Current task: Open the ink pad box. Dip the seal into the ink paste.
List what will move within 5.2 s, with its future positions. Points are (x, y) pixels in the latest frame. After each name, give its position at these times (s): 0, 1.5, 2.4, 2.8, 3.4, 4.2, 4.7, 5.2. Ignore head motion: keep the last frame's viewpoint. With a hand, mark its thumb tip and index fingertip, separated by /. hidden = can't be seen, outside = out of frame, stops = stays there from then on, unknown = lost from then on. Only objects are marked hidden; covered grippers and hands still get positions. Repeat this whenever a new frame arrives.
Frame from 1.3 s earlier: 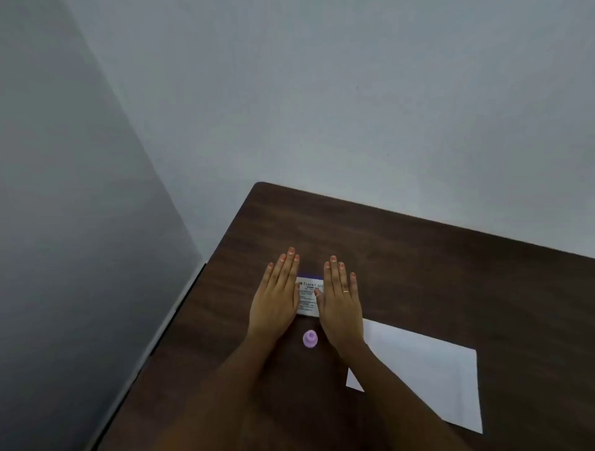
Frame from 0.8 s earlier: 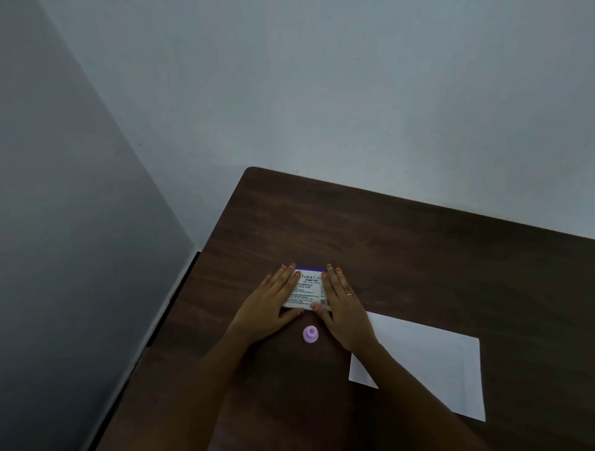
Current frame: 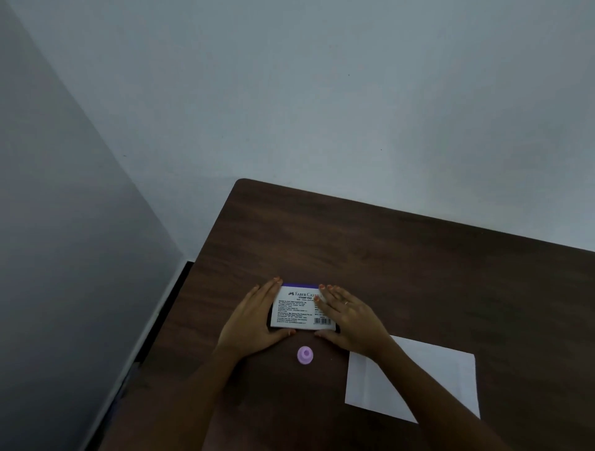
purple ink pad box with white lid: (303, 307) (303, 290) stops
small pink seal stamp: (305, 354) (305, 354) (306, 354) (314, 346) (327, 342) (334, 324) (297, 300) (291, 301)
pink stamp cap with yellow smiley: hidden hidden hidden (301, 346) (302, 342) (302, 365) stops
left hand: (296, 328)/(281, 276) (293, 316)/(277, 271) (275, 354)/(273, 331) (302, 358)/(299, 339) (304, 344)/(302, 335) (294, 343)/(286, 318) (297, 332)/(273, 286) (293, 327)/(273, 290)
right hand: (315, 318)/(322, 315) (325, 260)/(322, 257) (292, 350)/(310, 341) (304, 345)/(307, 343) (326, 341)/(315, 333) (337, 322)/(333, 311) (296, 295)/(298, 290) (291, 297)/(294, 291)

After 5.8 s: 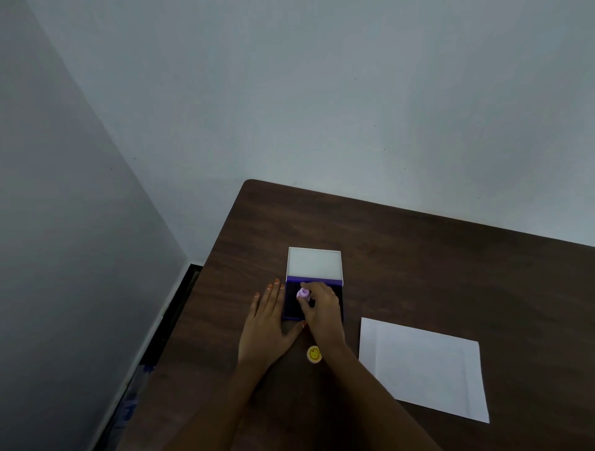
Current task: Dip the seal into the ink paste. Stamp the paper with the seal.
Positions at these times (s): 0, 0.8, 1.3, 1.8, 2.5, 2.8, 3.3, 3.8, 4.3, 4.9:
small pink seal stamp: (303, 294) (361, 288) (418, 302) (377, 325) (372, 327) (368, 327) (369, 328) (402, 316) (429, 316) (424, 312)
left hand: (306, 320)/(283, 282) (311, 327)/(310, 302) (396, 372)/(380, 342) (396, 388)/(380, 359) (394, 392)/(385, 378) (395, 393)/(385, 378) (395, 396)/(386, 379) (396, 387)/(382, 362) stops
right hand: (302, 291)/(305, 284) (361, 291)/(354, 286) (421, 304)/(416, 298) (376, 323)/(377, 319) (373, 313)/(369, 325) (368, 327)/(369, 324) (370, 326)/(370, 324) (399, 315)/(399, 310) (431, 317)/(422, 315) (426, 314)/(419, 309)

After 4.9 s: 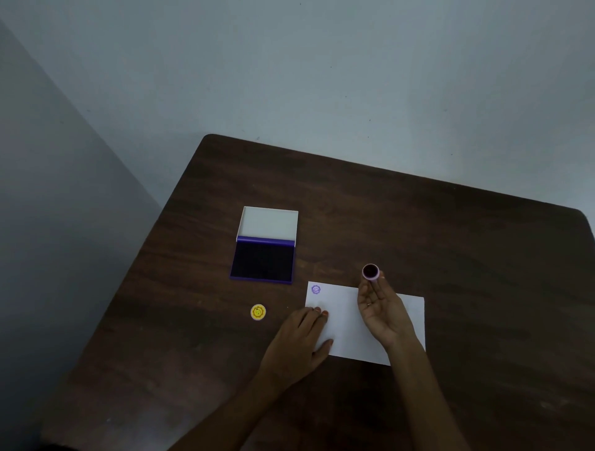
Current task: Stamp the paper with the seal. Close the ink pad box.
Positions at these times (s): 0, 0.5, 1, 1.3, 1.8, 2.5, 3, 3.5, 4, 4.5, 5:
small pink seal stamp: (371, 272) (359, 267) (295, 279) (277, 293) (270, 289) (256, 282) (258, 284) (248, 298) stops
pink stamp cap with yellow smiley: (258, 312) (258, 312) (258, 312) (255, 305) (247, 291) (243, 288) (245, 289) hidden hidden hidden hidden
left hand: (334, 340)/(327, 322) (320, 316)/(317, 316) (262, 319)/(261, 285) (260, 317)/(270, 296) (248, 286)/(255, 281) (244, 286)/(252, 280) (247, 285)/(246, 274) (204, 267)/(211, 260) (225, 235)/(226, 226) (251, 210)/(242, 201) (231, 209)/(230, 197)
right hand: (373, 275)/(367, 270) (361, 270)/(354, 266) (298, 282)/(291, 278) (280, 295)/(273, 293) (274, 292)/(268, 285) (253, 280)/(259, 269) (249, 281)/(259, 275) (241, 296)/(245, 292) (286, 235)/(291, 232) (279, 221)/(292, 206) (295, 214)/(305, 197)

